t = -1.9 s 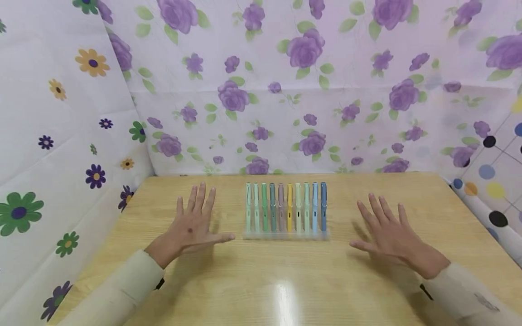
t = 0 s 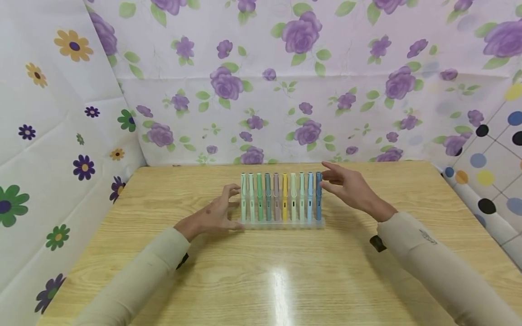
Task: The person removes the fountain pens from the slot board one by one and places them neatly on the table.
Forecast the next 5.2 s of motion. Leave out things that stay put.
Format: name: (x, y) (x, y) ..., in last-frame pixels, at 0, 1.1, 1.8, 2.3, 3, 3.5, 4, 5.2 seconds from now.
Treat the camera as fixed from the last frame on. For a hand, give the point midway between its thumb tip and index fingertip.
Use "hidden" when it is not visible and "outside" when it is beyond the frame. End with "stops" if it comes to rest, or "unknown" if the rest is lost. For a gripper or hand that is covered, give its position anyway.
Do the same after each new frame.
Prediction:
dark blue fountain pen: (319, 197) (329, 190) (339, 199) (344, 205) (344, 210) (344, 212) stops
right hand: (317, 173) (323, 169) (331, 176) (336, 182) (334, 191) (333, 194) (335, 190) (319, 175)

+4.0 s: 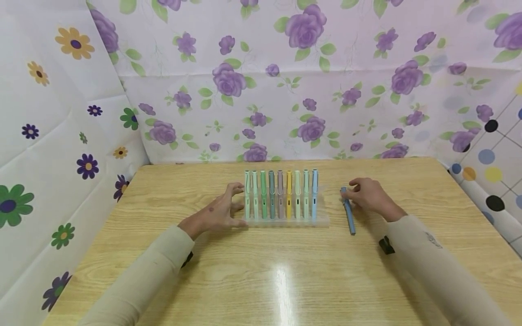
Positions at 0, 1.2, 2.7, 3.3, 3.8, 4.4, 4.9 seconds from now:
light blue fountain pen: (315, 194) (315, 194) (328, 189) (345, 193) (352, 196) (356, 202) (358, 210)
right hand: (340, 187) (323, 172) (324, 166) (334, 167) (342, 171) (345, 178) (347, 188)

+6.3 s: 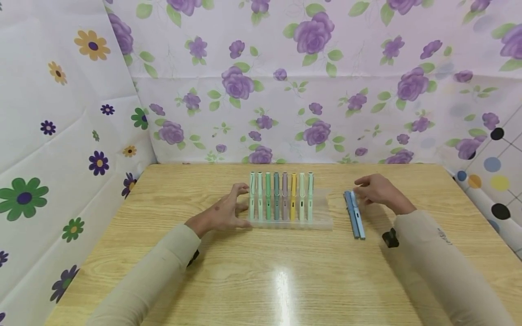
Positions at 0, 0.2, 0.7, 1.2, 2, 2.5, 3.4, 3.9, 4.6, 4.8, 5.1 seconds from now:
mint green fountain pen: (310, 197) (310, 197) (310, 197) (310, 197) (310, 197) (319, 193) (342, 196) (360, 198) (365, 210) stops
right hand: (348, 185) (342, 179) (327, 174) (315, 171) (304, 177) (311, 169) (334, 170) (350, 173) (353, 186) (353, 189) (353, 192)

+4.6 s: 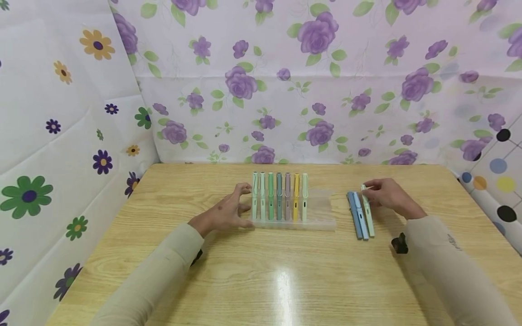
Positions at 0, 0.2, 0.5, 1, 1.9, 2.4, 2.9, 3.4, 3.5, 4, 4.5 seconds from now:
right hand: (357, 187) (356, 190) (356, 193) (356, 194) (357, 185) (343, 176) (325, 174) (309, 175) (307, 174) (301, 178) (306, 174)

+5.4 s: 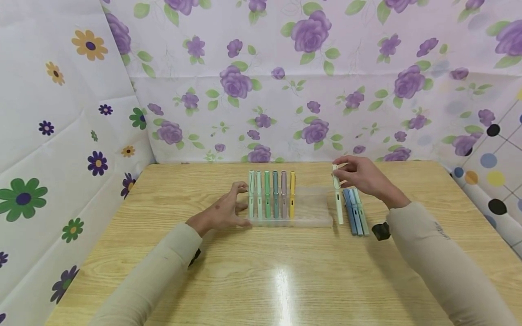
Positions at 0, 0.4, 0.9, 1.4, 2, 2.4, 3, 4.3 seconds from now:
pale cream fountain pen: (338, 195) (350, 195) (360, 197) (369, 201) (372, 208) (371, 211) stops
right hand: (328, 169) (337, 168) (348, 172) (356, 176) (360, 184) (360, 188) (357, 191) (337, 174)

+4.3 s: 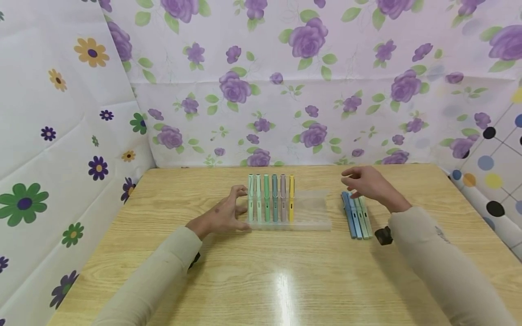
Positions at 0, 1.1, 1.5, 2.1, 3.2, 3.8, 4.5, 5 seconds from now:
yellow fountain pen: (291, 198) (291, 198) (291, 198) (293, 198) (324, 192) (341, 194) (357, 198) (364, 200)
right hand: (336, 176) (298, 176) (289, 177) (289, 177) (317, 167) (331, 168) (346, 173) (353, 176)

